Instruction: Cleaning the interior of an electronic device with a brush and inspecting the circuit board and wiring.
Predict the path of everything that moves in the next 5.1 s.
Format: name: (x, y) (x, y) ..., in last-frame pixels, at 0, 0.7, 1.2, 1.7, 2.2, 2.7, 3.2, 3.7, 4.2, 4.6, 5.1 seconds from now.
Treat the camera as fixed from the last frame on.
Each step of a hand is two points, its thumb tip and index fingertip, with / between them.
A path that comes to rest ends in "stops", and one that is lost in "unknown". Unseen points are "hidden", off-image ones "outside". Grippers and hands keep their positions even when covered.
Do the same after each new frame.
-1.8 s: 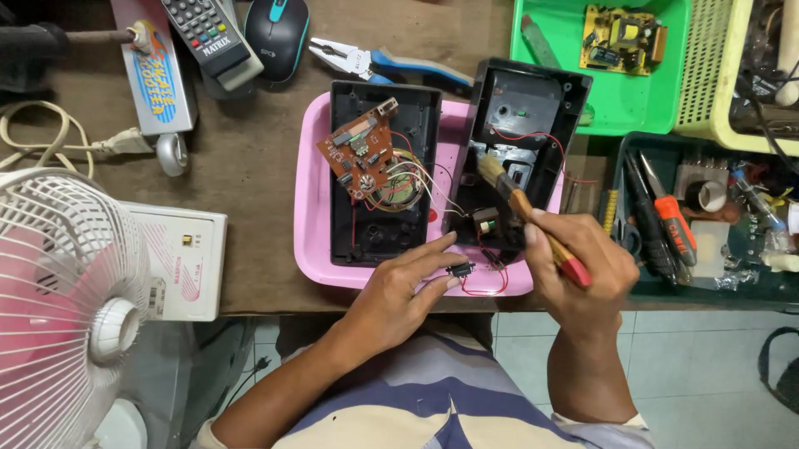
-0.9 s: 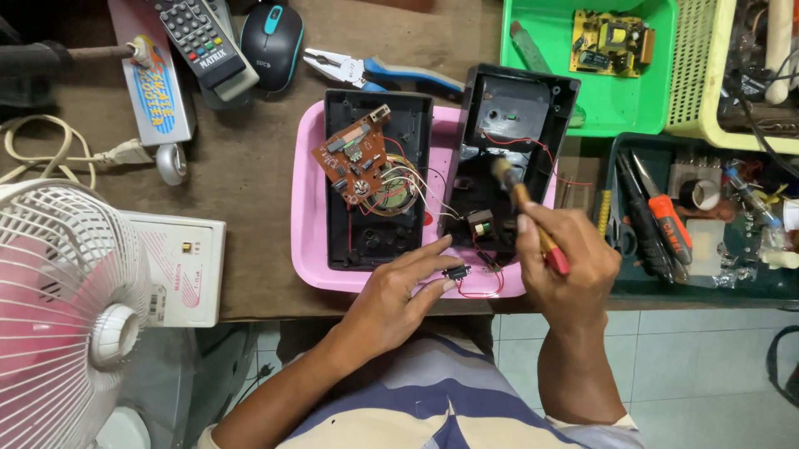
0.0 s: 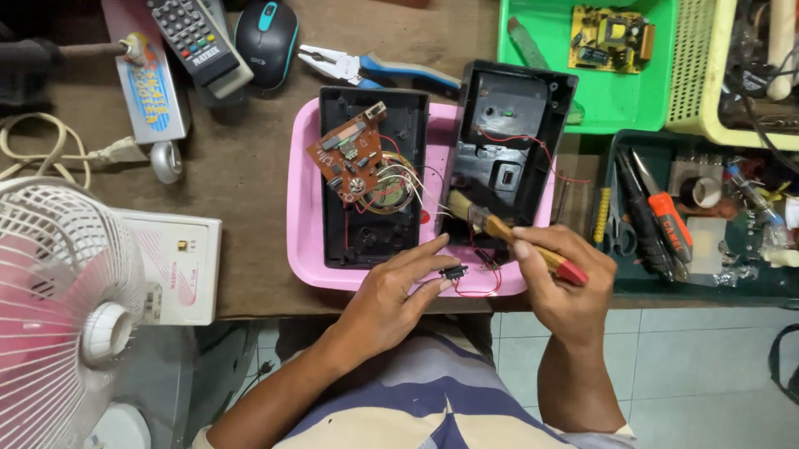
wooden paintbrush with red tip: (513, 236) (613, 223) (589, 168) stops
small black power socket with red wires: (453, 272) (453, 270) (447, 267) (452, 264) (464, 280) (465, 286) (469, 278) stops
left hand: (443, 281)/(460, 259) (442, 284)/(458, 261) (439, 279)/(455, 257) (446, 275)/(459, 255) (458, 289)/(470, 270) (454, 290)/(468, 276) (454, 284)/(462, 266) (456, 285)/(464, 265) (460, 284)/(472, 268) (457, 279)/(465, 265) (459, 288)/(460, 270)
right hand: (515, 241)/(514, 232) (621, 252)/(623, 233) (583, 198)/(587, 175) (590, 222)/(599, 197) (463, 298)/(475, 269) (477, 292)/(477, 281) (476, 286)/(480, 272) (478, 282)/(483, 270) (478, 283)/(483, 271) (477, 285)/(481, 265) (473, 281)/(474, 268)

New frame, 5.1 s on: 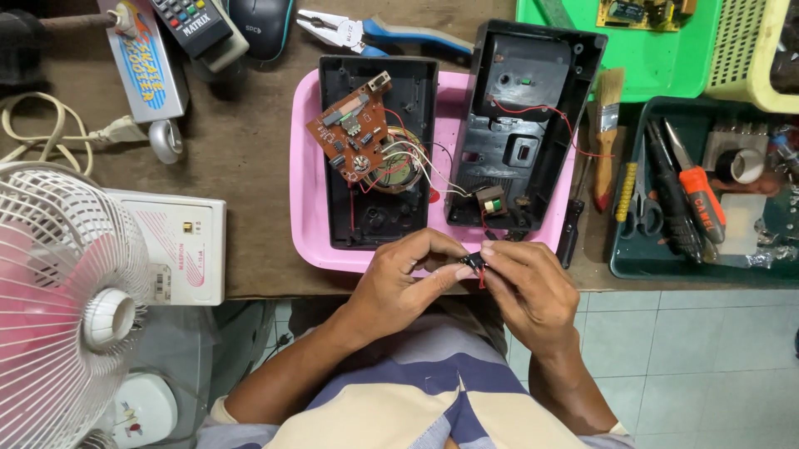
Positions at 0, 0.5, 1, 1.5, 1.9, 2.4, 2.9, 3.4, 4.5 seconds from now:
small black power socket with red wires: (473, 261) (474, 260) (461, 242) (461, 250) (464, 256) (465, 260) (451, 239) (440, 223) (438, 229)
left hand: (466, 271)/(467, 253) (467, 266)/(475, 245) (452, 250)/(460, 231) (451, 253)/(460, 236) (455, 255)/(462, 240) (455, 260)/(466, 248) (441, 244)/(446, 232) (428, 233)/(437, 215) (424, 240)/(433, 221)
right hand: (481, 265)/(482, 252) (485, 265)/(484, 249) (477, 269)/(483, 255) (491, 255)/(488, 244) (495, 249)/(492, 242) (496, 251)/(491, 241) (584, 222)/(579, 212) (556, 227)/(554, 218) (496, 247)/(489, 235)

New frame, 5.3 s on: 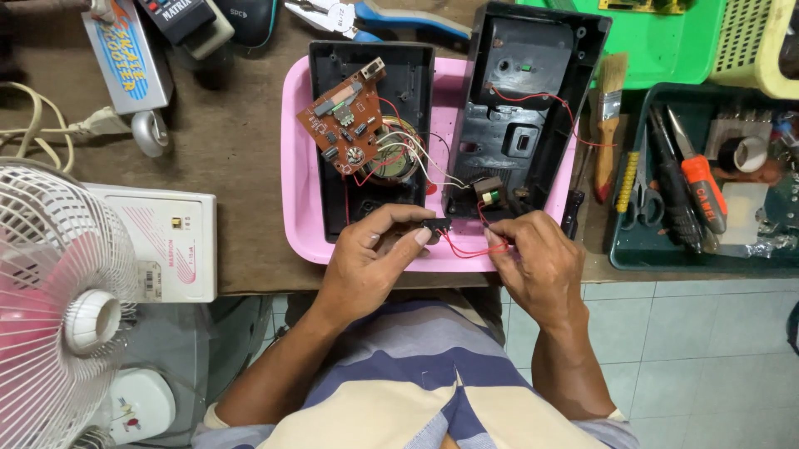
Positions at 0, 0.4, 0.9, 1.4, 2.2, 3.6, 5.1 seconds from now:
small black power socket with red wires: (437, 224) (436, 224) (436, 224) (435, 226) (436, 228) (445, 232) (465, 164)
left hand: (424, 236)/(432, 215) (424, 235)/(432, 215) (421, 234)/(430, 217) (423, 236)/(432, 218) (423, 238)/(432, 220) (431, 243)/(442, 224) (456, 188)/(459, 178)
right hand: (489, 232)/(491, 229) (490, 233)/(495, 227) (494, 228)/(497, 226) (497, 220)/(501, 217) (508, 216)/(513, 216) (540, 231)/(535, 223) (484, 171)/(494, 158)

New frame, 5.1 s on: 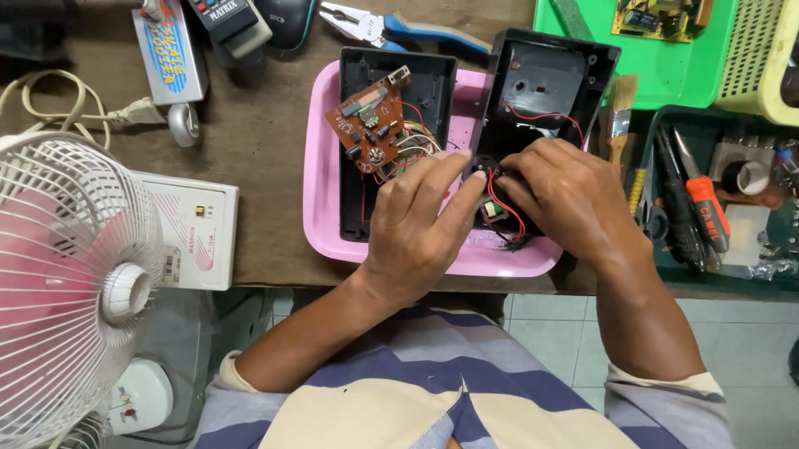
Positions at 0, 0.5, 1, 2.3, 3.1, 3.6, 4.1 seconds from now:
left hand: (477, 186)/(480, 176) (469, 164)/(486, 154) (478, 150)/(477, 168) (483, 160)/(485, 163) (476, 160)/(480, 160) (470, 160)/(477, 163) (477, 151)/(478, 164)
right hand: (500, 176)/(510, 163) (495, 172)/(504, 161) (494, 173)/(501, 158) (498, 180)/(500, 151) stops

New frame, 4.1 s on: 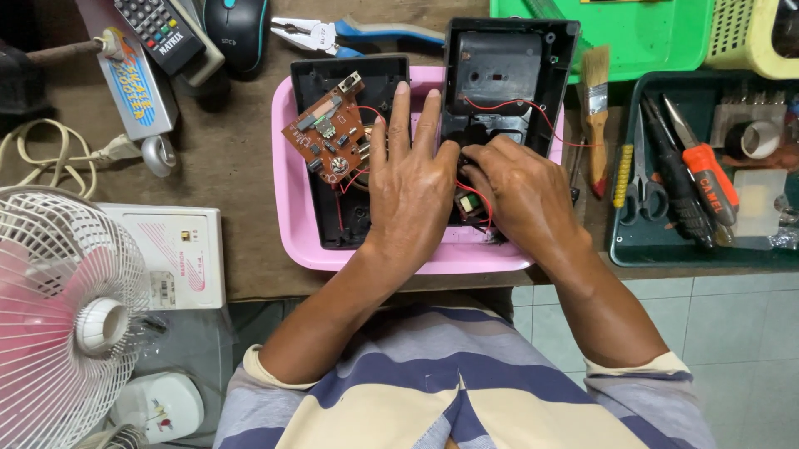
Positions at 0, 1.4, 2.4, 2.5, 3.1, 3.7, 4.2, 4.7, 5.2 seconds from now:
black-handled screwdriver: hidden (569, 197) (564, 195) (564, 198) (596, 237) (530, 198) (500, 184) (495, 185) (501, 180)
right hand: (466, 168)/(465, 147) (567, 209)/(585, 211) (568, 194)/(583, 202) (568, 195)/(583, 206) (602, 235)/(602, 235) (553, 236)/(551, 193) (512, 214)/(514, 173) (509, 216)/(510, 175) (505, 211)/(527, 160)

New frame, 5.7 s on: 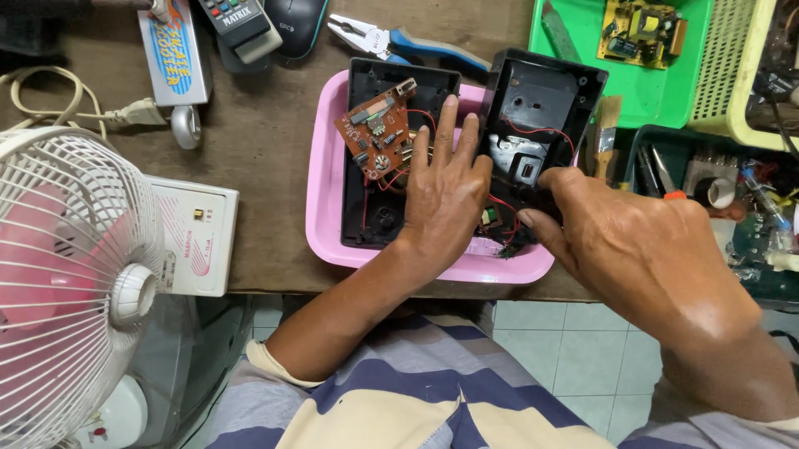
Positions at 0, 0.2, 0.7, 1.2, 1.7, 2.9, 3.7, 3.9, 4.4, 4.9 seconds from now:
black-handled screwdriver: (537, 196) (531, 196) (525, 194) (520, 190) (520, 190) (535, 191) (532, 189) (528, 188) (531, 195) (532, 194)
right hand: (530, 221)/(565, 196) (543, 230)/(566, 205) (546, 221)/(537, 182) (528, 208)/(520, 154) (537, 205)/(530, 170) (517, 213)/(618, 235) (517, 210)/(601, 225) (536, 208)/(540, 171) (516, 219)/(610, 235) (549, 235)/(558, 185)

